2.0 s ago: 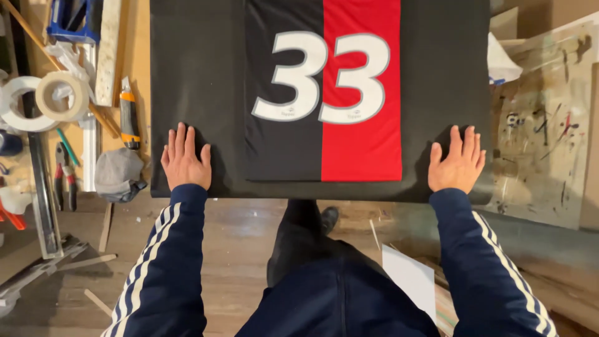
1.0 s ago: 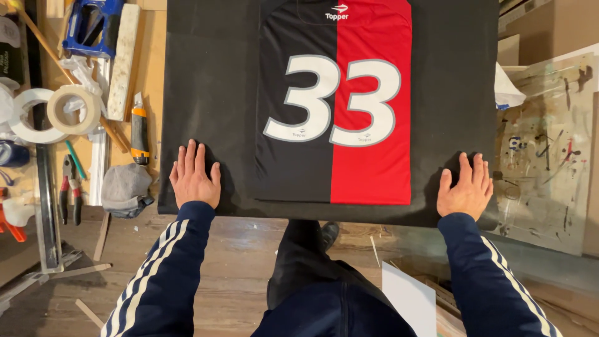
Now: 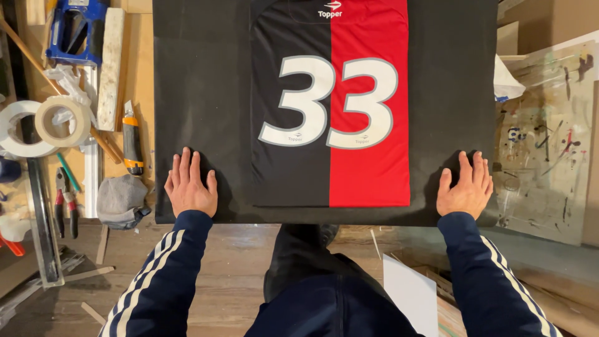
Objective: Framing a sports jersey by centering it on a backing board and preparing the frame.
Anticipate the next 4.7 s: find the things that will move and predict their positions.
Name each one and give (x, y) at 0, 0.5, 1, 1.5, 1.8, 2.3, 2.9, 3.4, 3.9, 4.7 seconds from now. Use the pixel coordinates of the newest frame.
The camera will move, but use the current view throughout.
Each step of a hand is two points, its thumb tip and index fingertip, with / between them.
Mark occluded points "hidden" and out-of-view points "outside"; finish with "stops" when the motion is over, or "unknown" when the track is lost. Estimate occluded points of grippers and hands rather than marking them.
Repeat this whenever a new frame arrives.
red and black number 33 jersey: (330, 89) (330, 89) (330, 89) (330, 89) (330, 89) (330, 89) (330, 89) (340, 90) (330, 51) (271, 10)
left hand: (211, 173)/(196, 154) (210, 173)/(195, 153) (210, 171)/(196, 153) (210, 173)/(195, 154) (210, 173)/(195, 154) (209, 173)/(194, 153) (208, 171)/(192, 151) (258, 148)/(247, 139) (240, 108)/(241, 109) (194, 119)/(189, 112)
right hand: (446, 171)/(463, 154) (446, 170)/(463, 153) (446, 173)/(464, 155) (447, 172)/(464, 155) (447, 172)/(464, 154) (446, 171)/(464, 154) (447, 171)/(465, 153) (420, 143)/(421, 138) (406, 101)/(408, 100) (357, 122)/(357, 114)

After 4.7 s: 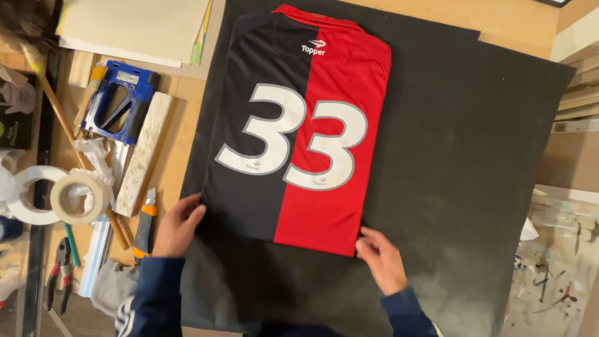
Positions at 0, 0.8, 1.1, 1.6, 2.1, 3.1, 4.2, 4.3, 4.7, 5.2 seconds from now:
red and black number 33 jersey: (299, 125) (335, 176) stops
black backing board with white center: hidden hidden hidden hidden hidden hidden outside outside outside (61, 255)
left hand: (202, 208)/(199, 196) (208, 260)/(206, 249) (213, 305)/(214, 296) outside outside outside outside outside outside outside
right hand: (360, 243)/(362, 230) (348, 261)/(345, 256) (339, 292)/(336, 286) (320, 316)/(317, 312) outside outside outside outside outside (167, 279)/(168, 286)

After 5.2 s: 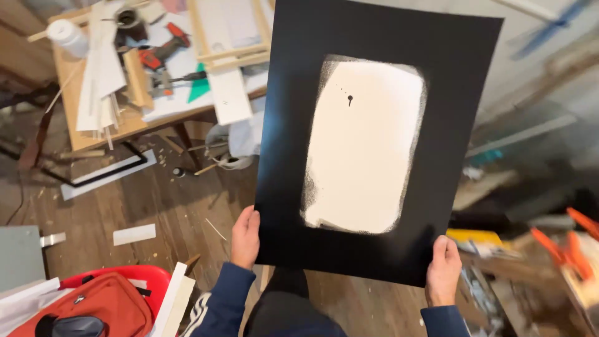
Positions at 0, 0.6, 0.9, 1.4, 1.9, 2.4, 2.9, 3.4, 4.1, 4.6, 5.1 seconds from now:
black backing board with white center: (365, 145) (547, 283) outside outside outside outside outside outside outside stops
left hand: (256, 214)/(258, 207) (369, 265)/(373, 253) (435, 333)/(439, 318) outside outside outside outside outside outside outside outside
right hand: (440, 238)/(431, 242) outside outside outside outside outside outside outside outside outside unknown

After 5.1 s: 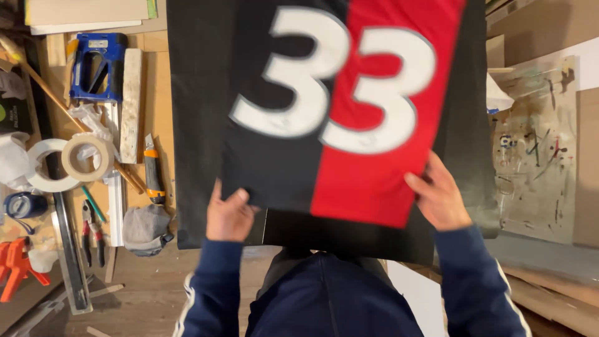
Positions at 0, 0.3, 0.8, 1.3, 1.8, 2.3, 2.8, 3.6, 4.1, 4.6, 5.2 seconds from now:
red and black number 33 jersey: (339, 75) (360, 148) (359, 149) (358, 147) (327, 110) (322, 124) (323, 133) (322, 110) (329, 108) (328, 139) (334, 114)
black backing board with white center: (351, 140) (351, 140) (358, 149) (358, 147) (327, 110) stops
left hand: (241, 194)/(226, 171) (271, 230)/(266, 216) (269, 229)/(263, 216) (268, 200)/(259, 186) (248, 187)/(239, 173) (252, 226)/(245, 195) (254, 222)/(249, 195) (264, 222)/(256, 202) (259, 213)/(255, 208) (253, 237)/(246, 235) (265, 220)/(259, 216)
right hand: (407, 177)/(409, 143) (411, 223)/(410, 203) (408, 223)/(418, 202) (422, 218)/(430, 209) (408, 171)/(420, 158) (392, 223)/(404, 193) (391, 215)/(400, 193) (398, 211)/(409, 194) (408, 209)/(412, 205) unknown

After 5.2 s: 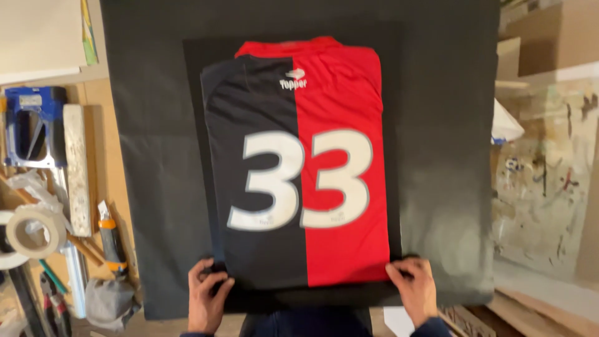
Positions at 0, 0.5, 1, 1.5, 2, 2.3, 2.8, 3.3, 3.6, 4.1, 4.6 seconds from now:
red and black number 33 jersey: (299, 165) (291, 166) (287, 163) (286, 164) (288, 178) stops
left hand: (231, 283)/(225, 278) (233, 284)/(222, 278) (229, 277)/(217, 270) (229, 275)/(218, 270) (192, 260)/(176, 242) (190, 262)/(173, 244) (187, 261)/(170, 243) (185, 261)/(169, 243) (185, 260)/(169, 243) (188, 254)/(171, 239) (188, 254)/(172, 239)
right hand: (390, 269)/(394, 267) (394, 260)/(401, 255) (391, 250)/(398, 244) (392, 250)/(397, 242) (435, 232)/(458, 218) (436, 234)/(458, 219) (435, 235)/(456, 220) (435, 231)/(457, 217) (435, 229)/(457, 215) (436, 225)/(455, 209) (433, 223)/(452, 207)

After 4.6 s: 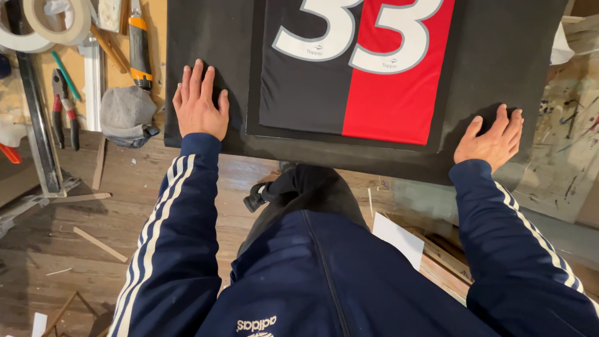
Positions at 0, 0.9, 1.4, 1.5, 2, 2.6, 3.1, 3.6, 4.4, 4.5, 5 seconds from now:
left hand: (224, 93)/(210, 68) (223, 95)/(210, 70) (224, 95)/(211, 71) (224, 95)/(212, 71) (224, 95)/(212, 71) (224, 95)/(212, 71) (224, 95)/(211, 70) (224, 94)/(211, 69) (225, 91)/(213, 65) (229, 90)/(216, 63) (357, 125)/(355, 83)
right hand: (477, 121)/(504, 106) (476, 120)/(503, 107) (476, 122)/(502, 108) (476, 122)/(503, 108) (477, 123)/(503, 109) (478, 124)/(504, 108) (478, 124)/(504, 108) (478, 122)/(505, 106) (482, 121)/(509, 104) (486, 123)/(513, 109) outside

